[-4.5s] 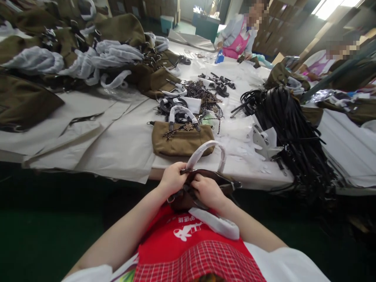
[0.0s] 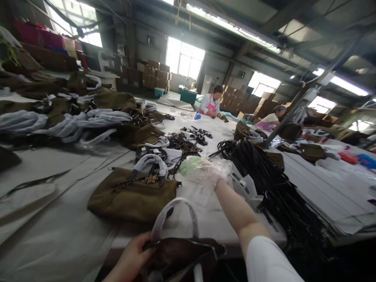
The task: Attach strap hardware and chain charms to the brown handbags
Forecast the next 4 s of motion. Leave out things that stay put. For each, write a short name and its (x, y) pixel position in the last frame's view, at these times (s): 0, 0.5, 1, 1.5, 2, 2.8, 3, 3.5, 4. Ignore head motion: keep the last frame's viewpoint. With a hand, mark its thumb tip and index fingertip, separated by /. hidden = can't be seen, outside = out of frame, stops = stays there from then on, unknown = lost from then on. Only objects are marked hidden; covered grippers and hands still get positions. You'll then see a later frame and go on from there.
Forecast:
brown handbag with white-wrapped handles: (182, 257) (175, 269) outside outside outside outside outside outside outside
stack of green tags: hidden (244, 181) (190, 198) (187, 204) stops
left hand: (159, 247)/(164, 241) (159, 248)/(164, 241) (161, 266)/(168, 259) outside (166, 275)/(172, 269) (176, 264)/(180, 255) (178, 265)/(181, 255) (176, 267)/(181, 257) (177, 273)/(181, 258)

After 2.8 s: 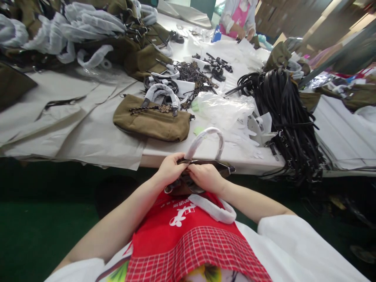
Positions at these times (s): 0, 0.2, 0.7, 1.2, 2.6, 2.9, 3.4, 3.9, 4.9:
brown handbag with white-wrapped handles: (197, 175) (198, 176) (198, 179) (198, 180) (196, 183) (195, 184) (196, 178) (199, 178) (206, 186)
left hand: (191, 163)/(193, 160) (192, 164)/(194, 160) (190, 165)/(194, 162) (191, 167)/(194, 162) (193, 169)/(193, 164) (192, 168)/(193, 165) (180, 169)/(182, 162) (182, 169)/(190, 162) (202, 165)/(202, 169)
right hand: (190, 172)/(190, 172) (192, 175)/(190, 175) (189, 170)/(188, 172) (188, 172)/(185, 175) (196, 173)/(197, 172) (196, 174)/(196, 174) (185, 172)/(184, 175) (188, 167)/(185, 172) (199, 163)/(193, 166)

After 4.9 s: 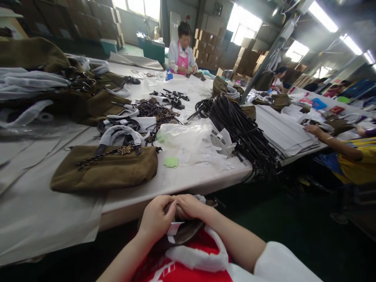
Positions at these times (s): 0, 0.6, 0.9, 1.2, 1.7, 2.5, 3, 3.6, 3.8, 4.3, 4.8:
brown handbag with white-wrapped handles: (185, 225) (188, 214) (189, 213) (189, 212) (183, 217) (186, 214) (187, 214) (185, 214) (185, 214) (185, 214) (173, 217)
bunch of clear plastic tag fasteners: (209, 163) (212, 162) (226, 156) (216, 160) (207, 174) (220, 173) (203, 158) (208, 161) stops
left hand: (175, 202)/(177, 205) (176, 200)/(175, 205) (175, 202)/(174, 209) (174, 205)/(173, 210) (171, 206)/(174, 210) (171, 203)/(172, 209) (176, 207)/(176, 203) (204, 174)/(202, 176) (202, 172)/(199, 175) (164, 179)/(167, 186) (160, 201)/(160, 212)
right hand: (174, 197)/(169, 203) (217, 160)/(216, 160) (239, 145)/(237, 148) (226, 152)/(226, 152) (211, 153)/(210, 157) (214, 163)/(216, 161) (195, 149)/(196, 149) (191, 196)/(195, 196) (201, 178)/(199, 173) (209, 156)/(208, 149) (170, 198)/(169, 200)

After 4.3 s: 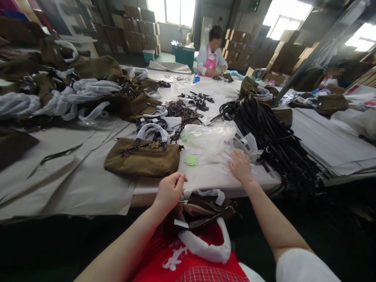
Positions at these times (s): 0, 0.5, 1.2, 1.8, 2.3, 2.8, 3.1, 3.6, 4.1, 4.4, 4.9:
brown handbag with white-wrapped handles: (201, 214) (190, 213) (192, 214) (194, 213) (194, 210) (188, 210) (185, 213) (186, 213) (186, 216) (181, 215) (178, 216)
left hand: (186, 175)/(187, 183) (181, 195)/(179, 205) (186, 205)/(187, 207) (187, 202)/(185, 207) (190, 202)/(189, 209) (182, 196)/(181, 202) (179, 194)/(177, 205) (179, 195)/(177, 205) (176, 207)/(179, 211) (167, 197)/(167, 204) (171, 174)/(171, 177)
right hand: (231, 160)/(231, 153) (189, 194)/(188, 196) (196, 197)/(196, 202) (206, 176)/(203, 181) (206, 163)/(207, 154) (191, 193)/(193, 198) (190, 203)/(191, 210) (186, 202)/(188, 210) (180, 206)/(180, 209) (176, 208)/(171, 206) (176, 201)/(178, 207)

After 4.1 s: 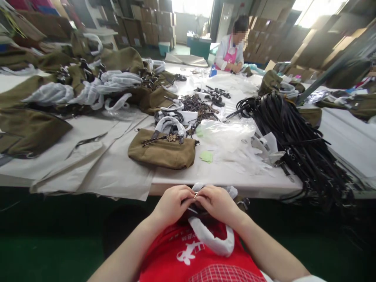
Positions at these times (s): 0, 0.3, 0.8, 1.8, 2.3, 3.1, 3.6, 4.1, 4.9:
brown handbag with white-wrapped handles: (203, 208) (200, 207) (197, 207) (203, 206) (202, 207) (209, 212) (214, 210) stops
coiled black strap with white tag: (163, 117) (163, 117) (163, 117) (159, 118) (176, 177) (201, 179) (212, 180) (201, 186) (199, 190)
left hand: (194, 199)/(197, 202) (187, 188)/(186, 194) (190, 166)/(190, 170) (148, 127)/(152, 121) (160, 185)/(168, 183) (198, 176)/(199, 177) (212, 188)/(214, 179) (204, 190)/(203, 185) (196, 192)/(203, 189)
right hand: (198, 198)/(197, 201) (195, 200)/(190, 197) (196, 192)/(196, 199) (201, 190)/(200, 198) (202, 195)/(200, 200) (216, 192)/(214, 194) (218, 190)/(216, 194) (214, 194)/(211, 200) (211, 194)/(209, 201)

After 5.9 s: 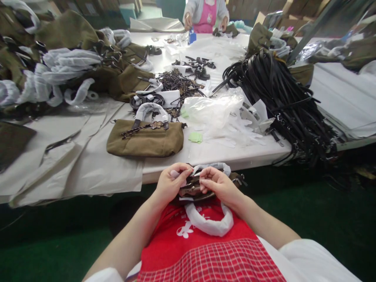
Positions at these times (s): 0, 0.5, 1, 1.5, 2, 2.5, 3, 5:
brown handbag with white-wrapped handles: (203, 189) (200, 188) (197, 189) (197, 189) (195, 187) (199, 188) (192, 182) (202, 180)
coiled black strap with white tag: (186, 172) (182, 170) (180, 170) (180, 170) (182, 170) (175, 175) (183, 171) hidden
left hand: (191, 170)/(192, 174) (196, 179)/(194, 181) (197, 179)/(196, 184) (195, 176)/(195, 183) (176, 169)/(172, 170) (172, 180)/(170, 174) (195, 185)/(196, 179) (193, 172)/(191, 173)
right hand: (199, 182)/(200, 177) (201, 179)/(200, 178) (200, 180)/(199, 180) (200, 179)/(197, 180) (213, 195)/(211, 188) (212, 201)/(210, 201) (195, 202)/(197, 199) (217, 152)/(213, 158)

